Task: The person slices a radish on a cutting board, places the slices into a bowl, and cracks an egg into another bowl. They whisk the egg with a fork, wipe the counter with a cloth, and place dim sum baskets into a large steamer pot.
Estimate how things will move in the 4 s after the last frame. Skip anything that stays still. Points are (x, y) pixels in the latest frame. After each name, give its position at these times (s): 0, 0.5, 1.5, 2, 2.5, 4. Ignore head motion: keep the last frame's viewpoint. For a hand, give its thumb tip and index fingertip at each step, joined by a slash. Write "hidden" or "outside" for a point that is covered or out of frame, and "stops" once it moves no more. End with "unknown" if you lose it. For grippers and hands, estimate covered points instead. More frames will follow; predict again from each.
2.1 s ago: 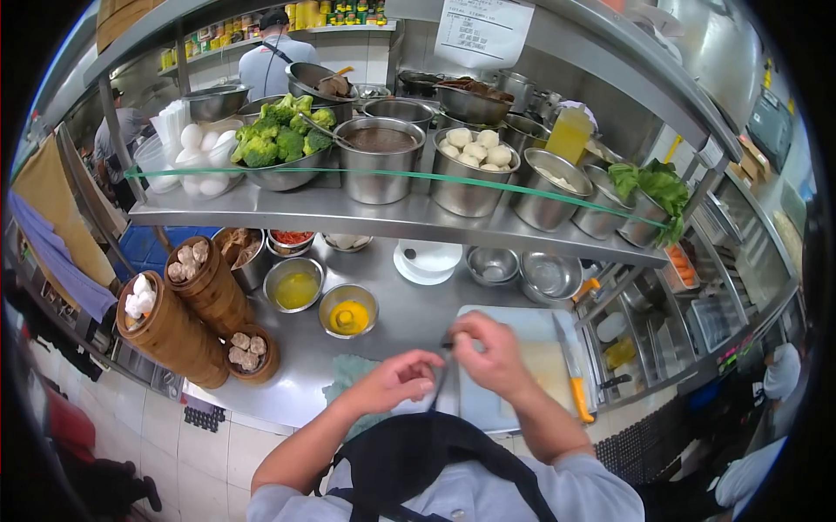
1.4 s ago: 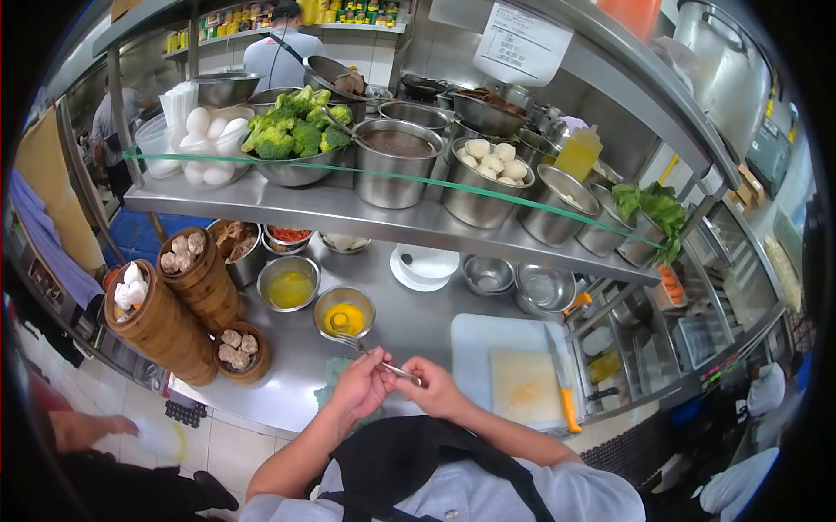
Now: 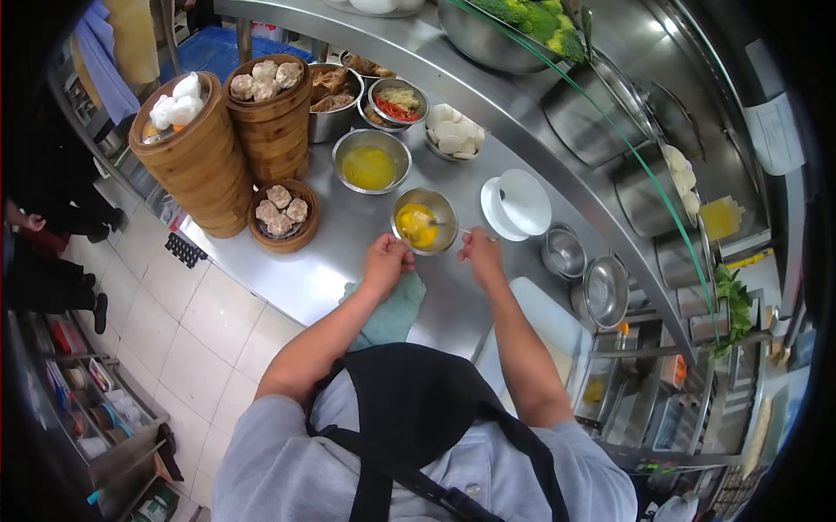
metal fork: (447, 227) (451, 231) (451, 242) (456, 238) (455, 236) (473, 261)
right hand: (468, 231)/(459, 244) (473, 236)/(467, 243) (478, 238)/(470, 247) (477, 237)/(467, 247) (473, 239)/(464, 249) (476, 274)/(476, 277)

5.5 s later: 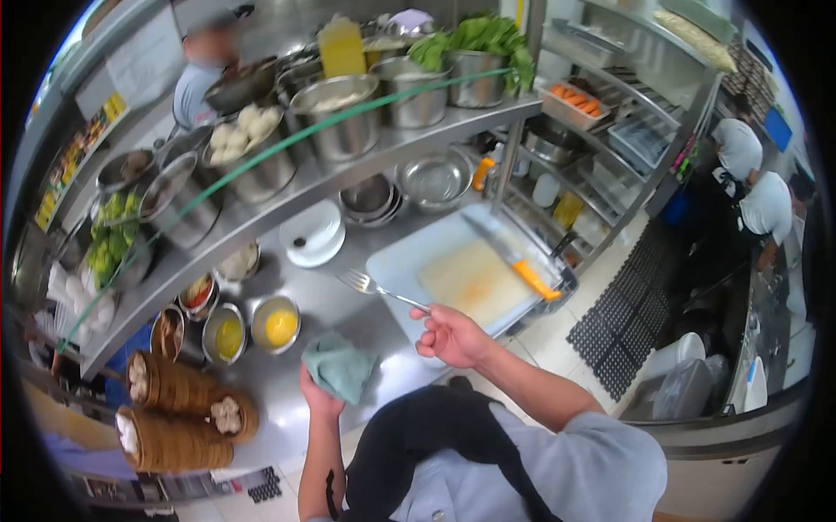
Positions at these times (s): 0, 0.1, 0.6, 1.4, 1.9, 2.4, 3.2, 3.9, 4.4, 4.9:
metal fork: (385, 292) (410, 283) (632, 262) (499, 276) (477, 312) outside (457, 33) hidden hidden hidden
green cloth: (338, 365) (342, 370) (366, 358) (436, 311) (418, 304) (353, 347) (343, 352) (307, 378) stops
left hand: (304, 356)/(328, 340) (310, 356)/(332, 342) (379, 343)/(359, 329) (440, 303)/(454, 282) (404, 286)/(405, 282) (371, 353)/(357, 345) (356, 359)/(340, 348) (338, 387)/(328, 377) (328, 387)/(316, 375) (329, 386)/(316, 373)
right hand: (437, 307)/(420, 310) (452, 302)/(435, 303) (628, 290)/(616, 283) (519, 289)/(505, 298) (486, 319)/(493, 329) (489, 28)/(486, 30) (496, 163)/(490, 152) (453, 352)/(454, 351) (446, 353)/(448, 352) (442, 359)/(444, 359)

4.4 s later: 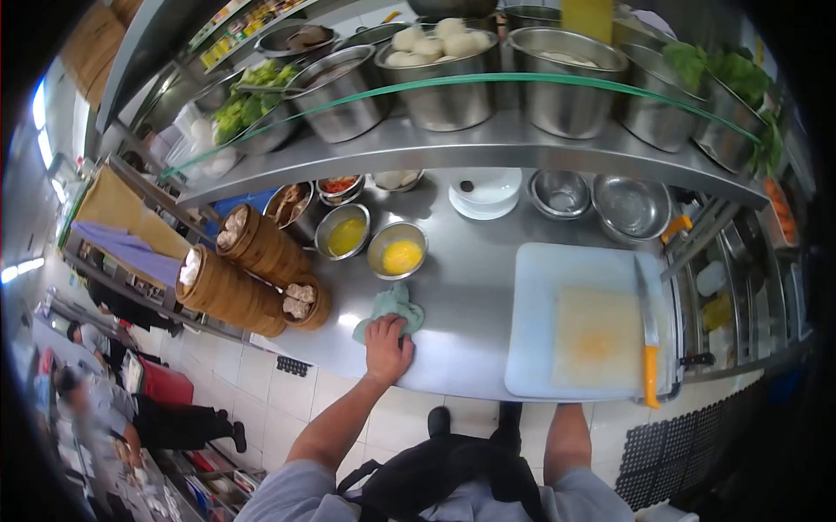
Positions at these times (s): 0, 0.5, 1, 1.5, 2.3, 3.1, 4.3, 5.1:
small steel bowl of egg yolks: (397, 251) (397, 251) (397, 251) (397, 251) (397, 251) (397, 251) (397, 251) (400, 228)
white plate: hidden hidden hidden hidden hidden hidden (414, 453) (343, 360)
left hand: (405, 339)/(402, 322) (407, 339)/(404, 321) (406, 339)/(403, 321) (406, 339)/(403, 321) (525, 394)/(523, 383) (549, 375)/(544, 364) (384, 453)/(392, 444) (312, 369)/(323, 347)
right hand: (530, 376)/(532, 376) (523, 380)/(525, 379) (519, 380)/(521, 379) (513, 383)/(516, 382) (555, 393)/(557, 392) (555, 400)/(559, 398) (477, 425)/(475, 426) (421, 232)/(426, 228)

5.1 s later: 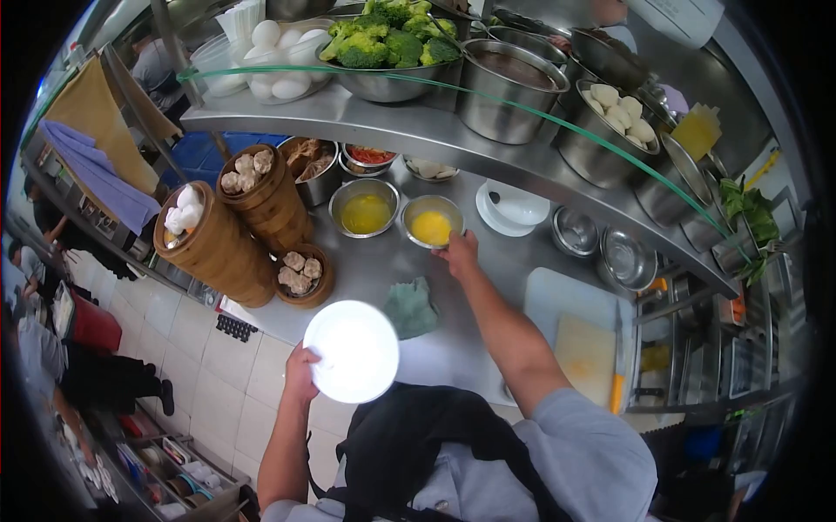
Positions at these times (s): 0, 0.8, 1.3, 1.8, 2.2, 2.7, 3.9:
white plate: hidden hidden (415, 285) (456, 273) (474, 278) (422, 279) (427, 279)
white plate: (350, 351) (473, 296) (487, 290) (498, 295) (522, 294) (513, 291) (493, 258)
left hand: (315, 358)/(324, 333) (447, 283)/(450, 280) (393, 270)/(388, 268) (448, 294)/(447, 277) (461, 317)/(466, 299) (485, 290)/(479, 266) (444, 302)/(447, 302)
right hand: (451, 232)/(452, 228) (502, 277)/(513, 277) (513, 275)/(524, 281) (530, 286)/(540, 293) (551, 288)/(560, 296) (546, 282)/(554, 291) (524, 274)/(525, 275)

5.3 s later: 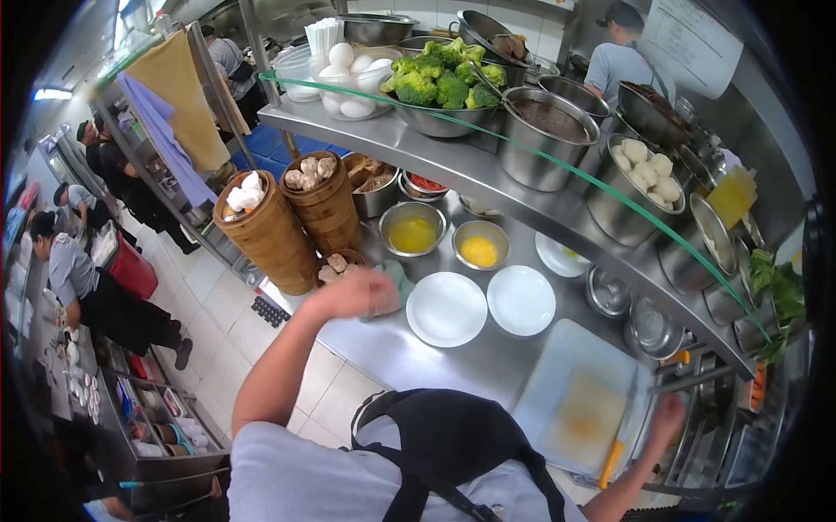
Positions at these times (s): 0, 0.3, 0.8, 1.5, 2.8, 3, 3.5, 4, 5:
folded white paper napkin: hidden hidden hidden (319, 37) (483, 351) (479, 350) (447, 299) (447, 307) (447, 307)
folded white paper napkin: hidden hidden hidden hidden (491, 350) (495, 348) (527, 292) (529, 305) (529, 305)
left hand: (385, 301)/(391, 304) (368, 418)/(379, 421) (297, 51)/(295, 49) (310, 37)/(310, 39) (472, 361)/(469, 360) (470, 357)/(468, 357) (443, 306)/(448, 297) (331, 257)/(327, 249) (335, 220)/(299, 213)
right hand: (666, 398)/(664, 401) (524, 402)/(527, 404) (494, 406)/(498, 409) (487, 411)/(491, 417) (480, 364)/(473, 374) (482, 365)/(474, 373) (533, 309)/(537, 304) (435, 249)/(441, 239) (346, 153)/(339, 158)

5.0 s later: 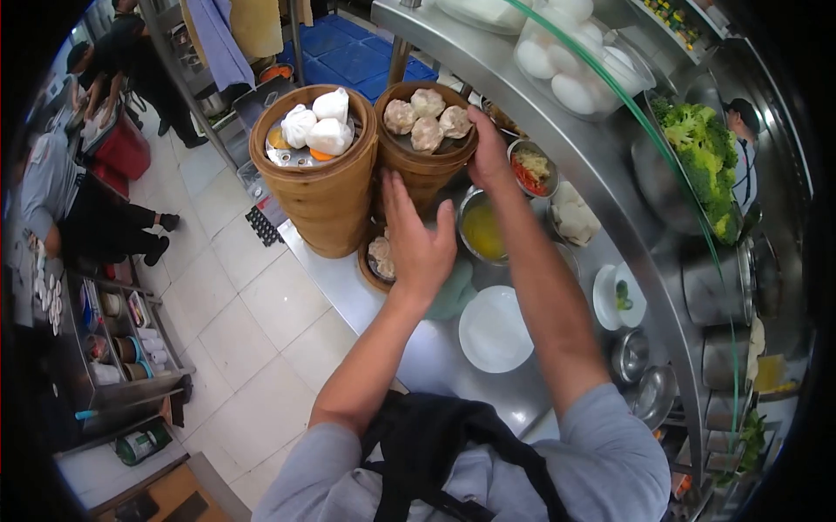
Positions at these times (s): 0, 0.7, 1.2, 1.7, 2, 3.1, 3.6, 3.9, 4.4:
stack of bamboo steamer baskets with siu mai: (425, 141) (417, 253) (402, 243) (409, 290) (551, 430) outside (665, 499) (696, 441) (711, 351)
single bamboo steamer basket with dumplings: (380, 258) (389, 274) (396, 284) hidden hidden hidden hidden hidden hidden
left hand: (444, 208)/(393, 177) (418, 332)/(374, 289) (356, 266)/(353, 252) (363, 307)/(362, 272) (541, 446)/(548, 416) outside (666, 501)/(665, 495) (698, 443)/(694, 437) (717, 353)/(713, 347)
right hand: (471, 111)/(452, 109) (468, 243)/(455, 219) (459, 227)/(435, 219) (495, 306)/(461, 283) (587, 459)/(577, 431) outside (671, 508)/(670, 498) (705, 448)/(701, 438) (720, 355)/(714, 347)

